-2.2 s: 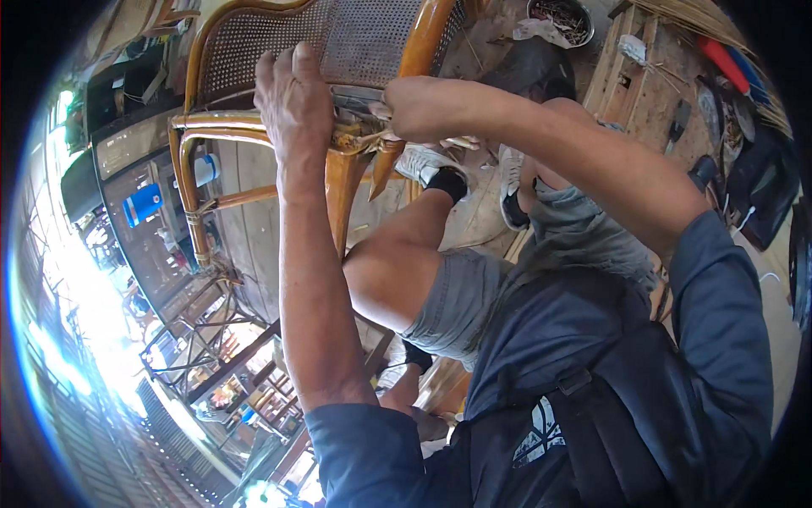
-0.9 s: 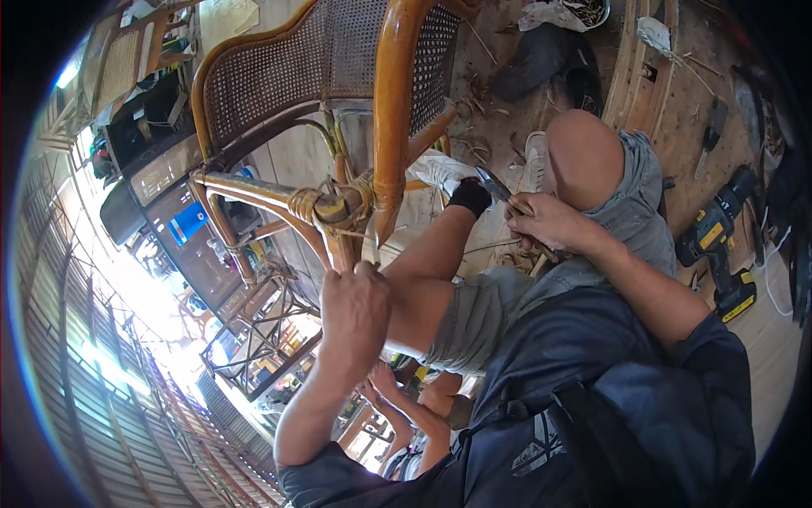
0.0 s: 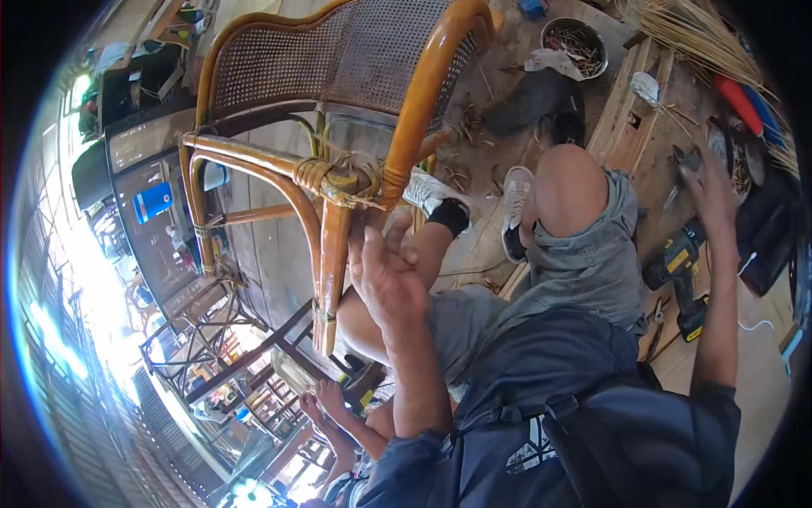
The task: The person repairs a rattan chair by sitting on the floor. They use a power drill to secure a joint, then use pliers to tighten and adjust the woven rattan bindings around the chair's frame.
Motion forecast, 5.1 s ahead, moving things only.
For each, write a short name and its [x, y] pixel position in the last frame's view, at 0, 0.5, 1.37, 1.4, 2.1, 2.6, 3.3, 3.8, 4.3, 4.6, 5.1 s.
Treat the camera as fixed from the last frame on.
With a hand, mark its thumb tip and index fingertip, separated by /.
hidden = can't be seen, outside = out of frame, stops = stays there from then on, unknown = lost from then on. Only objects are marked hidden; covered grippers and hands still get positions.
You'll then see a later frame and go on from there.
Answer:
long-handled pliers: [695, 175] [699, 192] stops
rattan binding strip: [370, 210] [361, 178] [372, 231] [374, 231] [375, 176] [369, 170] [397, 151] [438, 226] [529, 230] [373, 117] [396, 177]
left hand: [371, 232]/[365, 210] [372, 224]/[356, 197] [358, 246]/[371, 229] [358, 248]/[372, 234] [357, 203]/[360, 202] [397, 257]/[425, 244] [466, 283]/[476, 271] [404, 240]/[434, 218] [432, 281]/[425, 260] [325, 256]/[327, 239] [305, 146]/[296, 139]
right hand: [687, 167]/[696, 138] [360, 148]/[369, 144] [421, 267]/[407, 239] [420, 271]/[407, 245] [349, 144]/[359, 152] [364, 161]/[367, 150] [435, 145]/[412, 139] [499, 216]/[493, 250] [534, 215]/[522, 227] [378, 152]/[390, 137] [381, 204]/[381, 186]

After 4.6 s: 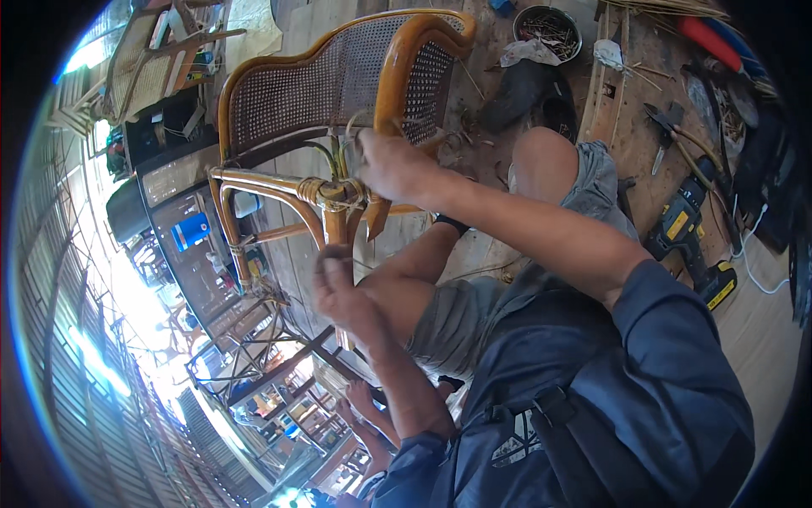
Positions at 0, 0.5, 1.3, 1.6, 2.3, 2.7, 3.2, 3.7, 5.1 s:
rattan chair with cane back: [324, 150] [324, 150] [325, 142] [336, 135] [332, 126] [319, 148] [312, 160] [305, 157] [304, 162]
rattan binding strip: [355, 140] [387, 186] [422, 178] [508, 177] [486, 234] [497, 244] [491, 210] hidden hidden
left hand: [330, 256]/[332, 244] [303, 171]/[298, 167] [352, 149]/[332, 180] [351, 162]/[331, 187] [324, 173]/[313, 174] [304, 200]/[301, 196] [316, 201]/[311, 192] [313, 199]/[308, 191] [312, 200]/[303, 194]
right hand: [363, 168]/[372, 153] [376, 210]/[375, 195] [449, 168]/[448, 182] [503, 193]/[501, 193] [495, 257]/[491, 248] [513, 259]/[506, 254] [519, 206]/[515, 200] outside [325, 169]/[324, 169]

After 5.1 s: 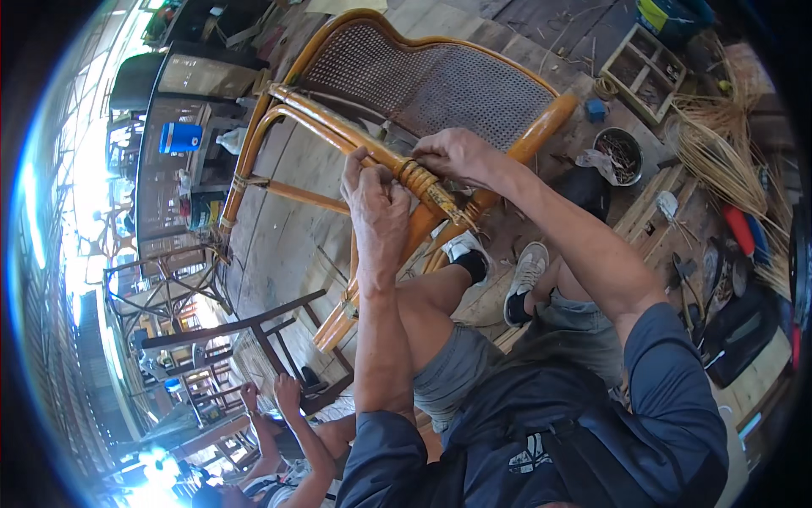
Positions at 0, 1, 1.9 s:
rattan chair with cane back: [387, 140] [379, 143] [362, 165]
left hand: [394, 183]/[388, 171] [397, 183]/[391, 174] [464, 256]/[437, 210]
right hand: [423, 162]/[416, 160] [685, 302]/[700, 276] [674, 209]/[679, 190]

